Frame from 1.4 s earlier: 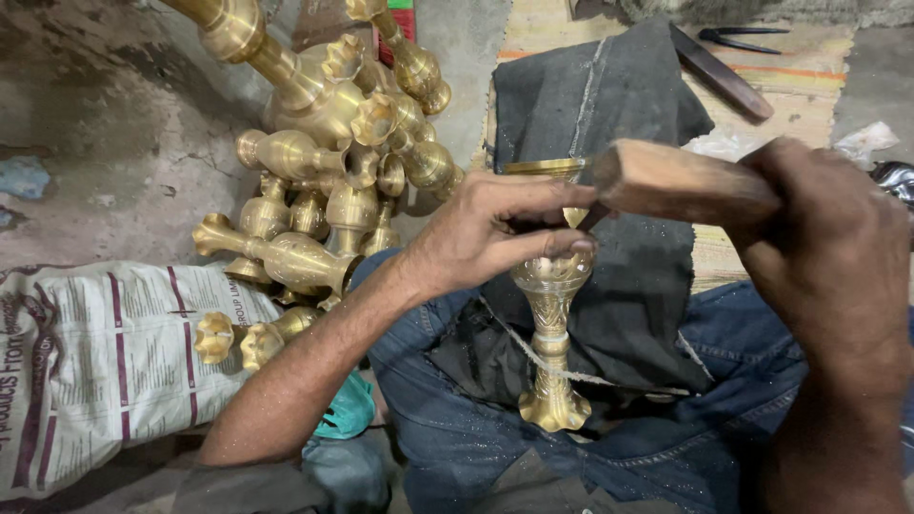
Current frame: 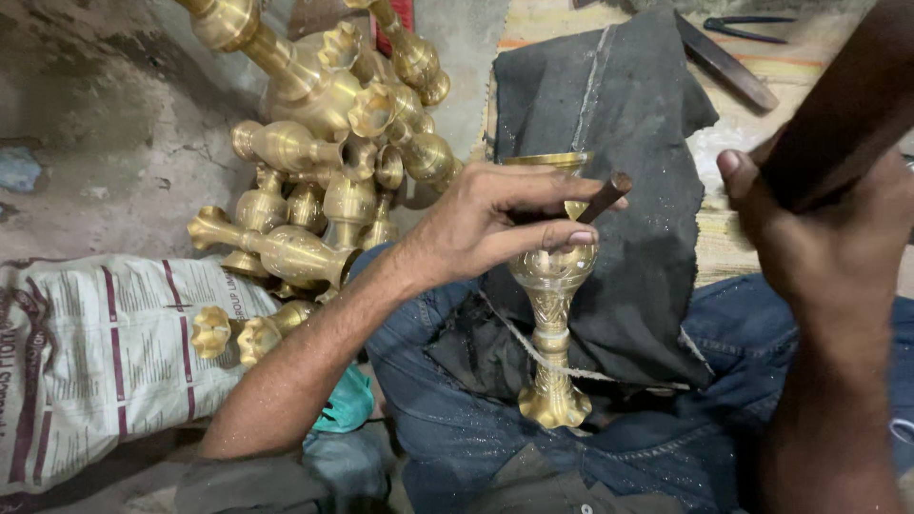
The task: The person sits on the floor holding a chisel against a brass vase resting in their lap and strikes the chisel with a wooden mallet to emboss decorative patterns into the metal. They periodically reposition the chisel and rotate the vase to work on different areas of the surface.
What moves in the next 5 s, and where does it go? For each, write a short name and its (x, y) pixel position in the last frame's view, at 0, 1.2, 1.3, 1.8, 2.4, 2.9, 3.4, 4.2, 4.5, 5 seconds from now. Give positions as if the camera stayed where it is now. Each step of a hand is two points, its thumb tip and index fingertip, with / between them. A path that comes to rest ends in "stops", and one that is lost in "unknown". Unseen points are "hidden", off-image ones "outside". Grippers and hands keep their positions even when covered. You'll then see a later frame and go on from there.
small metal chisel: (598, 206) (588, 220) (599, 214) (594, 217) (494, 131) (599, 188) stops
flat wooden mallet: (843, 114) (711, 186) (838, 135) (701, 179) (578, 181) (687, 120) (743, 100) (765, 100) (680, 157) (726, 115)
left hand: (575, 241)/(602, 190) (578, 246)/(602, 205) (574, 245)/(600, 204) (571, 245)/(597, 204) (507, 163)/(506, 111) (587, 227)/(590, 174) (583, 219)/(584, 169) (581, 222)/(588, 177) (588, 223)/(595, 183) (586, 219)/(596, 173)
right hand: (723, 178)/(746, 180) (729, 185)/(754, 176) (730, 183)/(762, 179) (722, 188)/(748, 173) (568, 277)/(583, 141) (689, 174)/(714, 114) (701, 152)/(739, 145) (689, 170)/(711, 162) (687, 194)/(708, 165) (694, 175)/(729, 161)

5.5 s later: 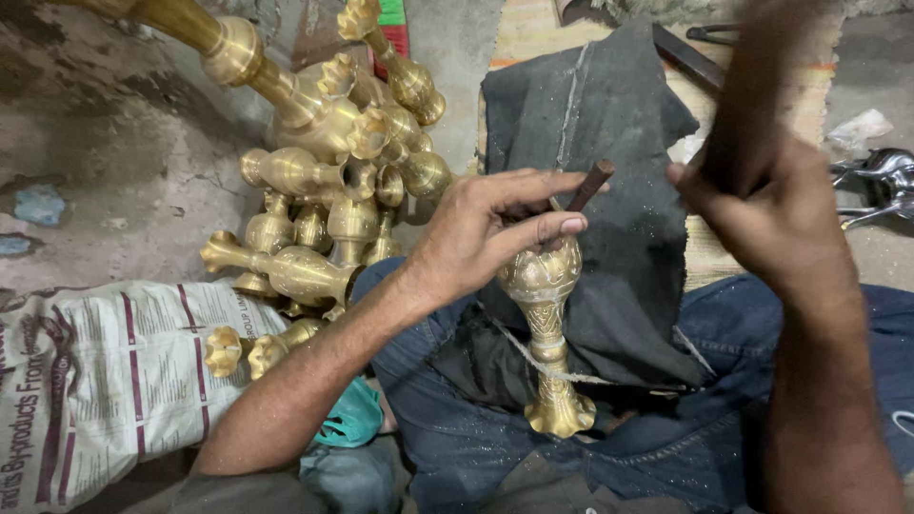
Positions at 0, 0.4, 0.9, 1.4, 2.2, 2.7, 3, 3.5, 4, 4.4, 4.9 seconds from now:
small metal chisel: (584, 194) (582, 194) (581, 190) (581, 192) (581, 202) (473, 158) (453, 184) (476, 216) (466, 226) (481, 213) (499, 197)
flat wooden mallet: (754, 107) (773, 111) (800, 125) (750, 131) (750, 148) (639, 137) (559, 141) (557, 143) (564, 142) (575, 154) (580, 140)
left hand: (570, 230)/(584, 188) (569, 229)/(584, 184) (570, 228)/(579, 180) (567, 226)/(579, 180) (562, 231)/(576, 186) (482, 176)/(485, 139) (452, 185)/(444, 154) (487, 221)/(474, 190) (477, 230)/(457, 194) (500, 226)/(483, 187) (518, 212)/(501, 174)
right hand: (672, 183)/(700, 177) (679, 168)/(703, 169) (714, 146)/(739, 148) (695, 190)/(722, 176) (681, 175)/(725, 160) (616, 207)/(638, 160) (540, 208)/(555, 158) (545, 206)/(565, 161) (544, 205)/(559, 141) (555, 213)/(566, 148) (587, 213)/(580, 163)

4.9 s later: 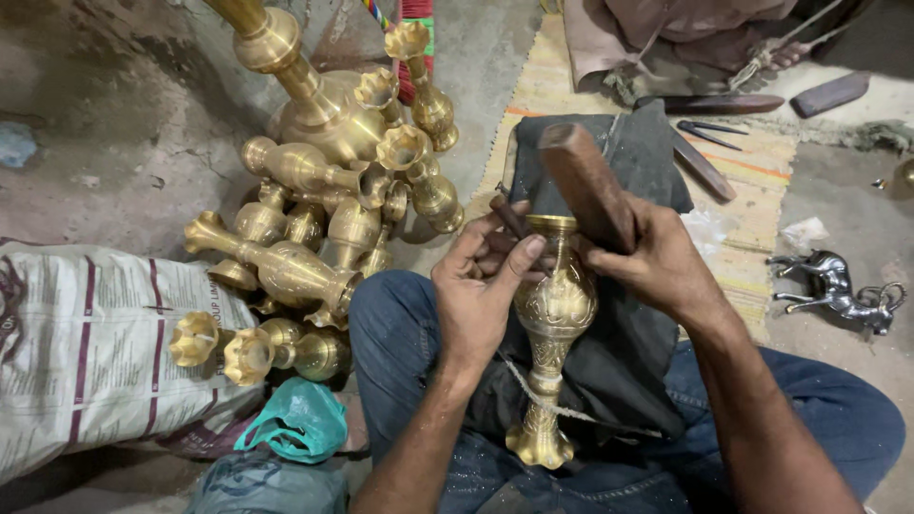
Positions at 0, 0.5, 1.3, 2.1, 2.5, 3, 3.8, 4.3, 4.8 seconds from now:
small metal chisel: (517, 228) (587, 230) (595, 239) (596, 239) (593, 242) (595, 243) (593, 247) (590, 250) (584, 244)
flat wooden mallet: (590, 191) (658, 171) (784, 160) (705, 189) (674, 214) (725, 192) (677, 213) stops
left hand: (534, 246)/(522, 208) (584, 264)/(590, 219) (583, 272)/(595, 230) (583, 271)/(595, 233) (581, 274)/(591, 237) (575, 270)/(589, 236) (574, 277)/(593, 242) (566, 278)/(592, 235) (561, 268)/(583, 234)
right hand: (587, 258)/(585, 212) (648, 218)/(683, 182) (699, 201)/(722, 202) (678, 215)/(709, 198) (680, 235)/(706, 212) (680, 216)/(718, 199) (682, 229)/(711, 206) (670, 237)/(695, 223) (671, 243)/(698, 208)

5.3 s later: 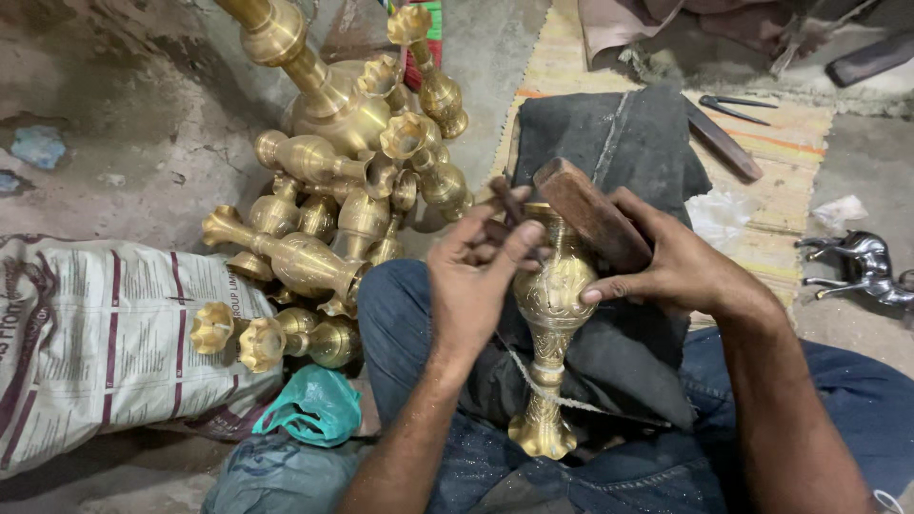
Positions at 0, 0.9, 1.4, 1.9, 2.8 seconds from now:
small metal chisel: (514, 211) (582, 207) stops
flat wooden mallet: (594, 217) (696, 125) (691, 154) (710, 117) (689, 160)
left hand: (532, 232)/(523, 194) (582, 244)/(585, 200) (578, 247)/(579, 204) stops
right hand: (590, 303)/(588, 219) (717, 158)/(736, 115) (728, 186)/(741, 146) (699, 175)/(722, 141) (706, 194)/(719, 126)

